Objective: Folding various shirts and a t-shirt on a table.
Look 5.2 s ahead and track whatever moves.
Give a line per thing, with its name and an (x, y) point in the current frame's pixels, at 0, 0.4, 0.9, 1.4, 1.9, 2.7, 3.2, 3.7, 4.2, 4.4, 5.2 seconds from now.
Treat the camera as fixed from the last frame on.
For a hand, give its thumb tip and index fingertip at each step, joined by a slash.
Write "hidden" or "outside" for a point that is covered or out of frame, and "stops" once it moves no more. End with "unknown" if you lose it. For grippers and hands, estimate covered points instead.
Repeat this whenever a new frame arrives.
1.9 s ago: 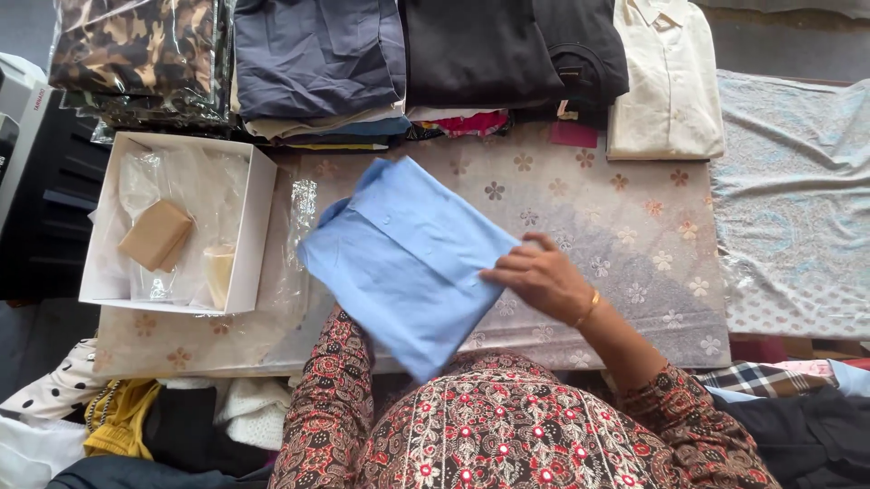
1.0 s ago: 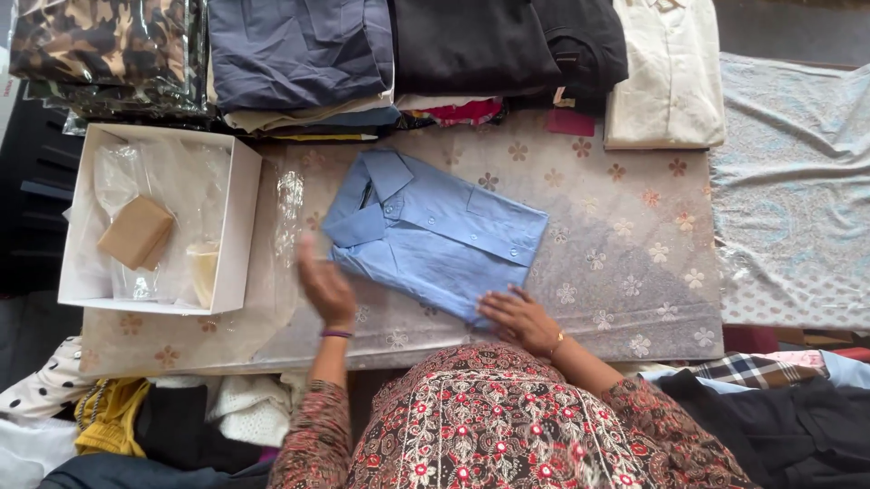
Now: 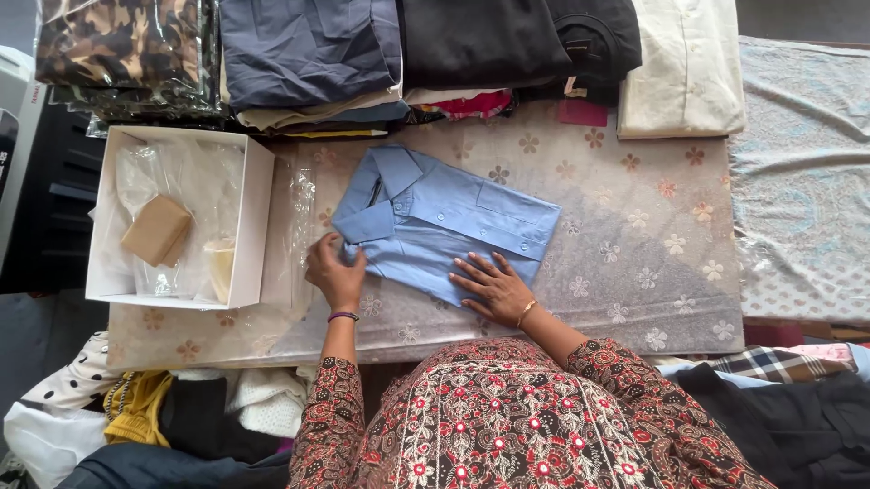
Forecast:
light blue collared shirt: (446, 225) (447, 225) (446, 229) (443, 236) (464, 229) (562, 199) (736, 11) (679, 19) (675, 47) stops
black TRAINER t-shirt: (795, 424) (795, 424) (795, 424) (795, 424) (795, 424) (795, 424) (795, 424) (795, 424) (795, 424) (795, 424) (824, 455)
left hand: (352, 248)/(331, 236) (348, 243)/(345, 234) (375, 267)/(376, 247) (371, 254)/(362, 264) (380, 204)/(346, 193) (502, 215)/(499, 190) outside (629, 20)/outside (580, 164)/(589, 134) (525, 239)/(535, 210) (389, 311)/(386, 280)
right hand: (464, 303)/(451, 275) (464, 303)/(453, 275) (470, 286)/(461, 264) (511, 204)/(523, 195) (548, 238)/(555, 236) (618, 217)/(612, 197) (805, 27)/(815, 7) (740, 41)/(759, 7) (611, 192)/(622, 161) (609, 240)/(617, 215) (859, 483)/outside

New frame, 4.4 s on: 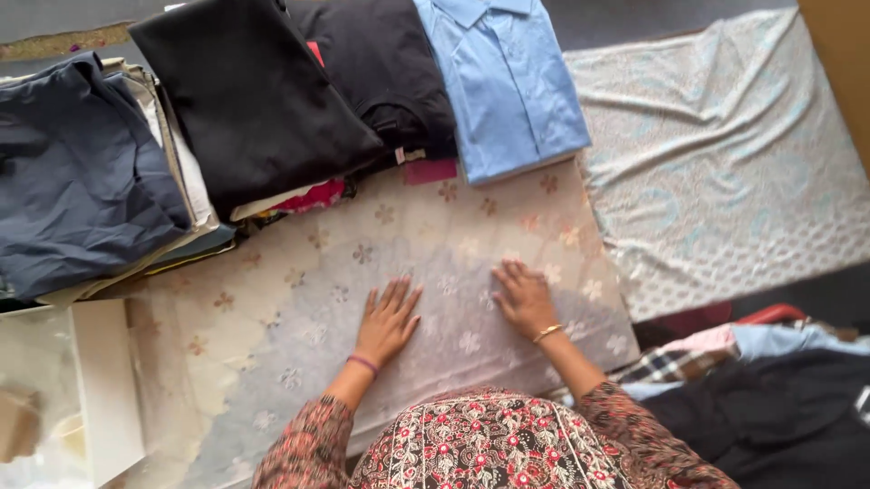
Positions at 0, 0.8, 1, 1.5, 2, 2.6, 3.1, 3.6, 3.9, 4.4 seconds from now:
black TRAINER t-shirt: (775, 414) (733, 440) (745, 461) (721, 488) (401, 383) (420, 325) (302, 457) outside (366, 390) (404, 309)
left hand: (418, 317)/(418, 286) (303, 428)/(290, 400) (278, 444)/(256, 423) (269, 456)/(246, 443) (261, 452)/(239, 435) (328, 370)/(319, 365) outside outside (110, 324)/(112, 335) (257, 396)/(232, 387)
right hand: (498, 294)/(498, 267) (770, 458)/(779, 465) outside (798, 433)/(797, 396) (379, 444)/(374, 424) (449, 384)/(442, 364) (517, 352)/(506, 339) (609, 387)/(605, 377) (495, 221)/(495, 205) (531, 313)/(552, 292)

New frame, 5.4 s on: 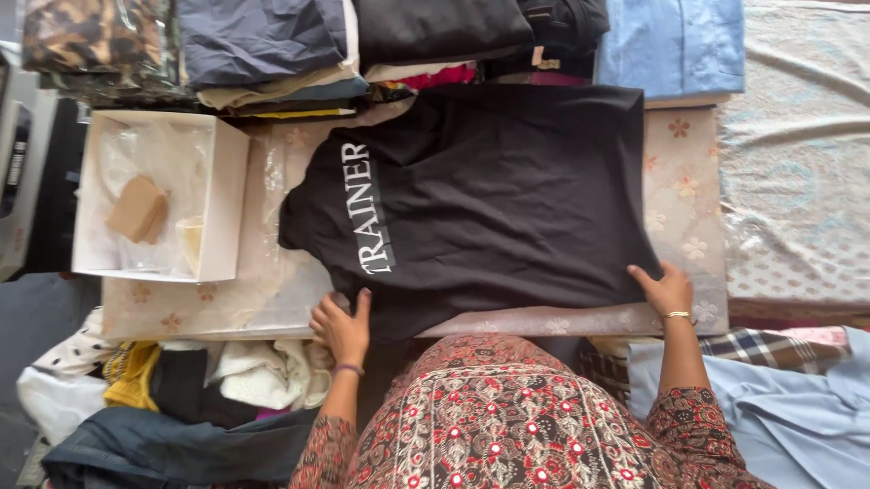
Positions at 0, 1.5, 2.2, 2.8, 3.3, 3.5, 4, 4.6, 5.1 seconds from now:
black TRAINER t-shirt: (483, 211) (475, 223) (485, 218) (481, 242) (484, 248) (483, 253) (477, 252) (469, 239) (471, 223)
left hand: (361, 289)/(327, 292) (316, 245)/(300, 230) (377, 125)/(370, 119) (338, 234)/(335, 226) (322, 201)/(308, 196) (320, 176)/(306, 188) (313, 182)/(310, 194) (284, 148)/(293, 152) (322, 166)/(297, 134)
right hand: (634, 264)/(665, 260) (567, 269)/(575, 246) (624, 147)/(626, 141) (651, 207)/(653, 204) (630, 216)/(632, 214) (636, 191)/(636, 204) (638, 171)/(640, 173) (641, 144)/(634, 151) (625, 156)/(630, 137)

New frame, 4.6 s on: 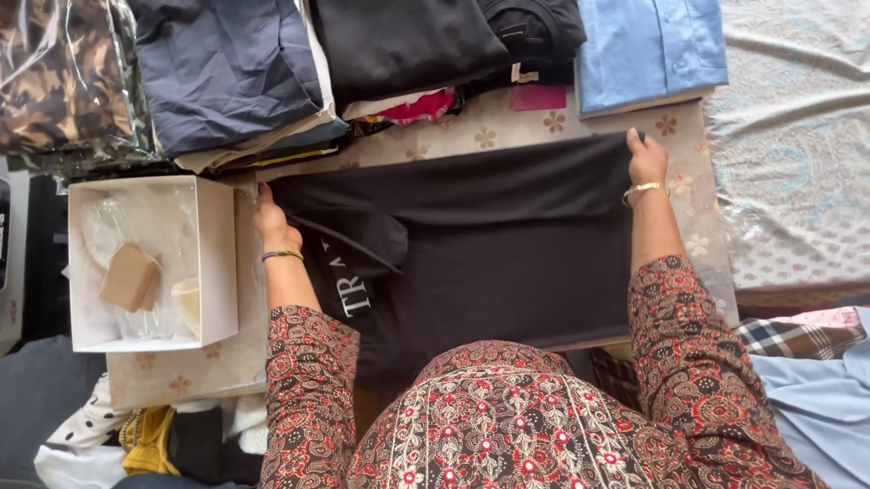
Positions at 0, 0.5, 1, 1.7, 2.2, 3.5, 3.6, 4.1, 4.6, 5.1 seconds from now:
black TRAINER t-shirt: (462, 251) (462, 236) (481, 248) (475, 235) (475, 236) (472, 235) (472, 235) (464, 236) (462, 251) (458, 245)
left hand: (263, 184)/(275, 184) (303, 198)/(273, 171) (344, 203)/(323, 186) (343, 238)/(358, 213) (379, 231)/(376, 229) (339, 219)/(319, 191) (368, 231)/(344, 202) (282, 285)/(284, 294) (287, 269)/(251, 284) (411, 294)/(397, 267)
right hand: (632, 128)/(625, 135) (617, 141)/(620, 120) (479, 213)/(479, 177) (498, 245)/(494, 230) (405, 268)/(401, 220) (400, 228)/(390, 192) (400, 246)/(388, 207) (538, 272)/(542, 239) (540, 278)/(543, 248) (496, 295)/(493, 266)

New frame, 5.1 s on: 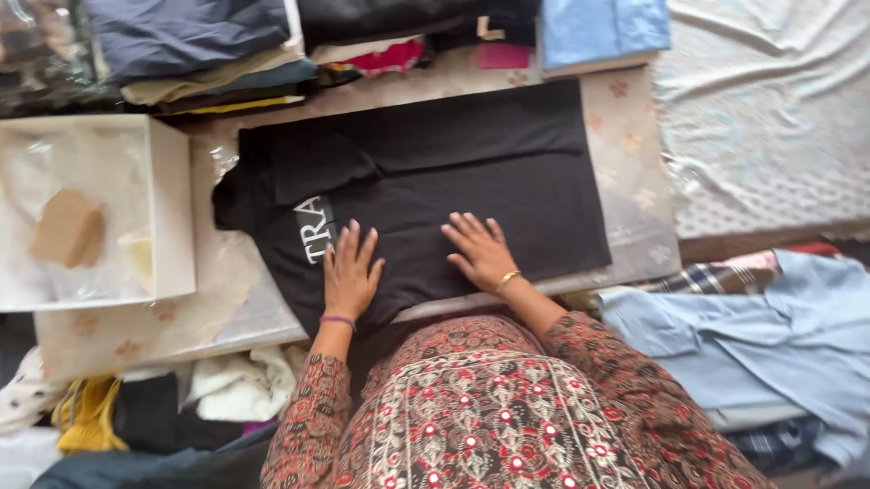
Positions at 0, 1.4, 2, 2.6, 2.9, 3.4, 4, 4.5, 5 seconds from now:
black TRAINER t-shirt: (421, 204) (437, 197) (445, 178) (449, 175) (451, 173) (447, 169) (434, 173) stops
left hand: (374, 254)/(361, 225) (307, 304)/(294, 280) (286, 200)/(264, 196) (286, 239)/(275, 224) (338, 195)/(339, 173) (343, 201)/(333, 183) (397, 196)/(387, 164) (352, 262)/(339, 241) (300, 271)/(274, 256)
right hand: (458, 253)/(455, 223) (616, 230)/(615, 211) (593, 156)/(604, 143) (600, 176)/(613, 158) (573, 181)/(584, 156) (558, 180)/(570, 151) (587, 165)/(614, 142) (601, 150)/(616, 122) (581, 141)/(595, 131)

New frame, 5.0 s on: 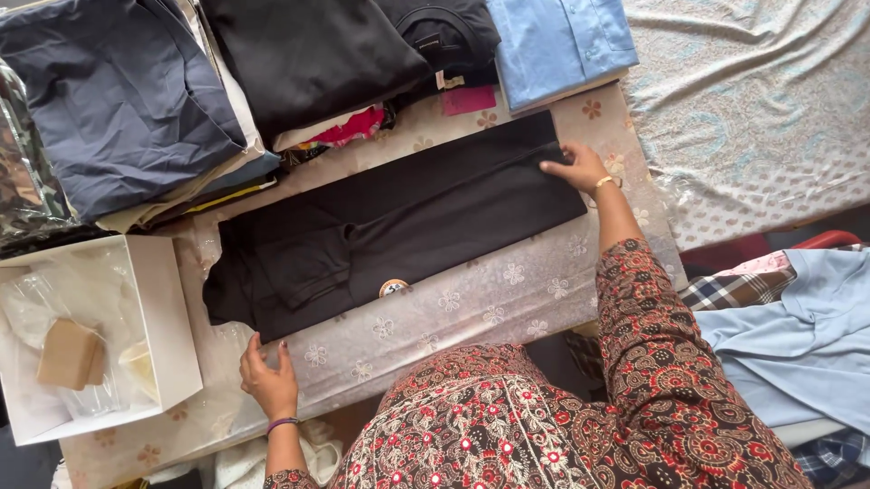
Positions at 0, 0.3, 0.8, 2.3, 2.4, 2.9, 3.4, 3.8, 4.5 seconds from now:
black TRAINER t-shirt: (398, 224) (403, 224) (402, 223) (394, 226) (392, 228) (341, 258) (329, 264) (329, 256) (338, 249)
left hand: (284, 344)/(257, 334) (280, 339)/(270, 339) (264, 323)/(261, 324) (377, 296)/(358, 264) (375, 291)/(360, 266) (354, 248)/(358, 236) (275, 290)/(241, 267) (288, 275)/(252, 249) (303, 291)/(265, 279)
right hand: (544, 165)/(558, 151) (566, 179)/(570, 182) (569, 181)/(581, 185) (547, 180)/(578, 156) (540, 185)/(557, 169) (387, 304)/(373, 250) (435, 266)/(443, 221) (420, 275)/(422, 235) (434, 285)/(433, 233)

